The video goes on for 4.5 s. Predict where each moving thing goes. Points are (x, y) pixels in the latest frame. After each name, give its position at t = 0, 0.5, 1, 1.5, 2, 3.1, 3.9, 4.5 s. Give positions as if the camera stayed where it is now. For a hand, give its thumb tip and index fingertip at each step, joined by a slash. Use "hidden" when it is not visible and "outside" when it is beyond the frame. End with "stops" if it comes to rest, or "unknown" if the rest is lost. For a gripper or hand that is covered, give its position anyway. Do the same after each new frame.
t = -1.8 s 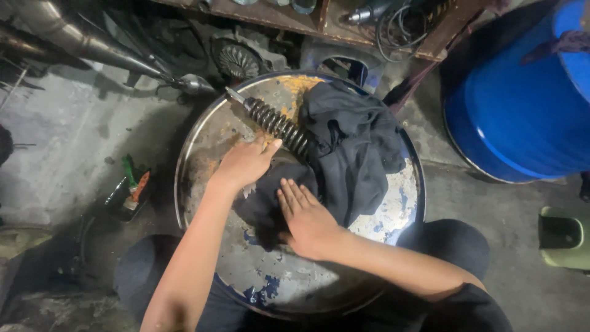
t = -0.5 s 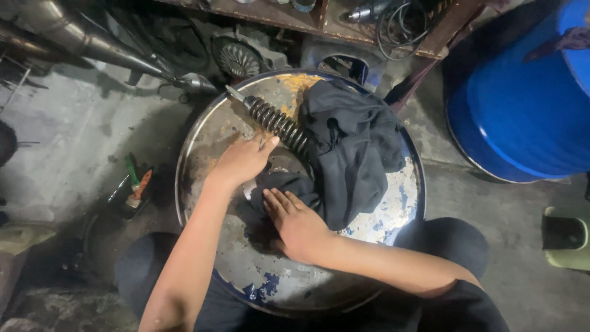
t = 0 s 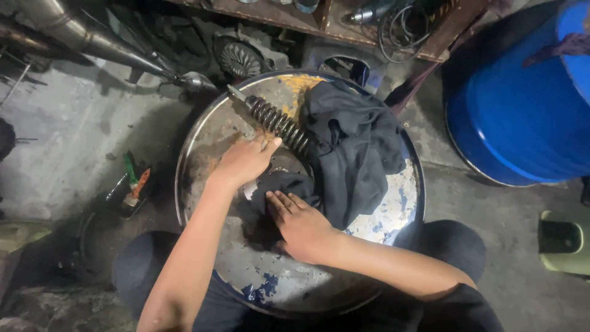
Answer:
right hand: (279, 246)/(272, 206) (277, 239)/(266, 201) (281, 237)/(263, 199) (284, 244)/(272, 204) (281, 237)/(263, 199) (281, 240)/(267, 204) (289, 234)/(299, 192) (287, 221)/(299, 181)

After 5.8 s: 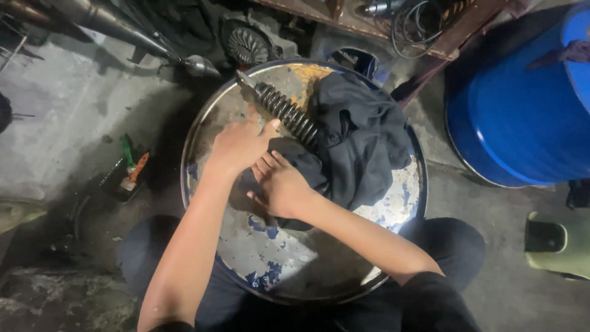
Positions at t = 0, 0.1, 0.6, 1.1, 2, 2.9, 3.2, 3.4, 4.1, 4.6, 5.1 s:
left hand: (279, 121)/(253, 110) (280, 121)/(255, 113) (298, 135)/(280, 122) (308, 144)/(287, 134) (309, 148)/(288, 133) (311, 146)/(289, 135) (310, 145)/(288, 126) stops
right hand: (251, 197)/(256, 163) (252, 202)/(256, 167) (255, 221)/(257, 187) (257, 224)/(252, 190) (256, 229)/(255, 199) (265, 227)/(254, 198) (265, 229)/(256, 198) (265, 228)/(253, 201) (257, 233)/(254, 203) (250, 231)/(249, 201) (258, 231)/(252, 201)

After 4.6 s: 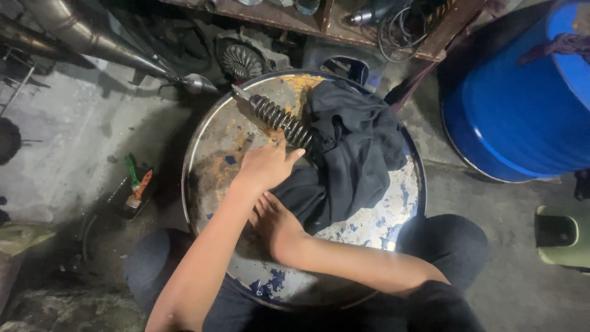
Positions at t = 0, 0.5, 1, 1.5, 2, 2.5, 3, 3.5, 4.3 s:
right hand: (250, 239)/(248, 209) (258, 238)/(250, 209) (266, 238)/(254, 211) (276, 245)/(260, 213) (284, 237)/(266, 215) (271, 236)/(260, 209) (283, 231)/(269, 214) (303, 235)/(280, 210) (294, 230)/(291, 222)

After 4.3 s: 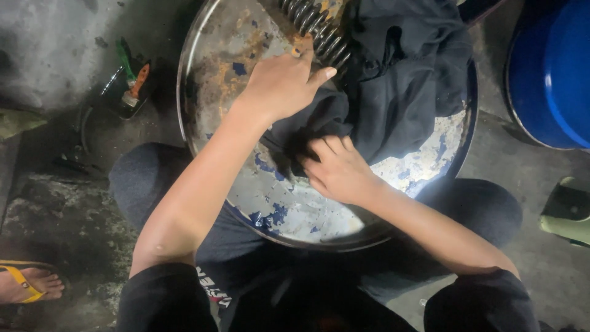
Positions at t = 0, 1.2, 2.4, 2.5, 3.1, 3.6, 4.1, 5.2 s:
dark grey cloth: (373, 83) (380, 82) (384, 82) stops
left hand: (330, 70)/(309, 36) (318, 89)/(332, 70) (325, 135)/(323, 134) (325, 135)/(323, 133) (330, 141)/(329, 131) (329, 130)/(325, 131) (336, 130)/(330, 122) (335, 129)/(325, 127)
right hand: (307, 170)/(305, 160) (322, 145)/(326, 143) (338, 134)/(344, 132) (338, 134)/(343, 133) (337, 134)/(343, 133) (336, 133)/(341, 129) stops

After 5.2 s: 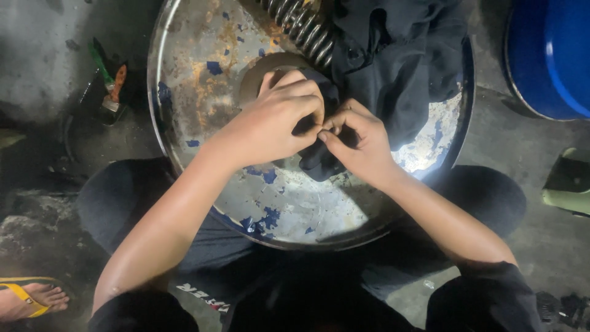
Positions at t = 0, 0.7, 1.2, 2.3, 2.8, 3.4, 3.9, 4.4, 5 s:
round metal clutch bell: (280, 91) (280, 91) (280, 91) (280, 91) (278, 103) (280, 102) (279, 103) (277, 102) (274, 106)
left hand: (320, 132)/(309, 131) (269, 64)/(263, 64) (219, 22)/(218, 30) (270, 85)/(267, 69) (244, 103)/(254, 72) (245, 79)/(249, 59) (244, 81)/(261, 62) (247, 86)/(269, 64) (250, 84)/(274, 58)
right hand: (321, 130)/(326, 134) (319, 125)/(320, 124) (324, 118)/(325, 116) (343, 97)/(348, 94) (289, 171)/(278, 133) (289, 184)/(280, 153) (292, 169)/(280, 135) (299, 158)/(292, 117) (290, 163)/(282, 119)

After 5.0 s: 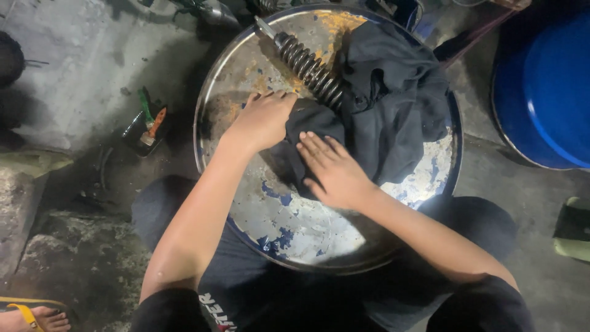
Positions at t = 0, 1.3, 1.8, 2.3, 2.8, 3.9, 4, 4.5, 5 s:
left hand: (277, 116)/(296, 98) (274, 110)/(297, 88) (274, 108)/(293, 86) (273, 106)/(295, 81) (276, 106)/(300, 87) (279, 109)/(301, 88) (276, 109)/(302, 87) (276, 113)/(299, 90) (278, 108)/(295, 92)
right hand: (304, 183)/(299, 146) (300, 168)/(292, 139) (292, 189)/(285, 149) (304, 174)/(306, 133) (303, 175)/(312, 134) (300, 179)/(296, 142) (304, 172)/(298, 140) (308, 170)/(304, 130) (308, 173)/(298, 138)

